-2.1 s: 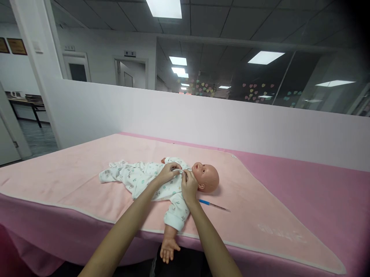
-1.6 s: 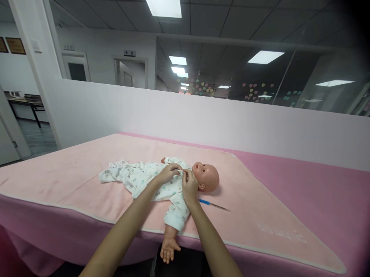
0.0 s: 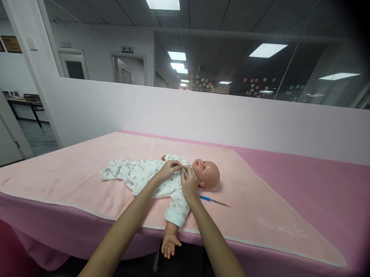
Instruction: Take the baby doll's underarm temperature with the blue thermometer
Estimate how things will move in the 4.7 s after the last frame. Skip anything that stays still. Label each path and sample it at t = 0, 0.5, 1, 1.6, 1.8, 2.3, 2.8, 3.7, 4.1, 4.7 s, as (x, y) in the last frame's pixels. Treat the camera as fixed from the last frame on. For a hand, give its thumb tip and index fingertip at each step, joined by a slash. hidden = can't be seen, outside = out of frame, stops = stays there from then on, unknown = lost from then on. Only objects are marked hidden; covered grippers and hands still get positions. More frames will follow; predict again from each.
left hand: (182, 167)/(184, 168) (175, 155)/(178, 163) (170, 159)/(171, 167) (168, 174)/(175, 171) (170, 172)/(175, 169) (171, 172)/(174, 170) (172, 172)/(175, 170) (172, 173)/(172, 172) (171, 172)/(173, 170) (167, 169)/(170, 169)
right hand: (185, 171)/(182, 168) (184, 171)/(180, 167) (174, 170)/(173, 169) (175, 171)/(174, 172) stops

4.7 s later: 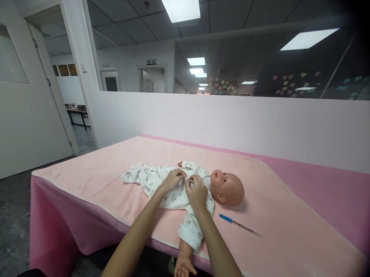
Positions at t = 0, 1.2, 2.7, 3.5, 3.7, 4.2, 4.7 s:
left hand: (183, 178)/(186, 179) (169, 182)/(172, 181) (173, 183)/(175, 182) (173, 183)/(175, 182) (172, 183)/(175, 181) (168, 183)/(173, 182) (167, 182)/(173, 181)
right hand: (190, 180)/(189, 182) (176, 179)/(175, 182) stops

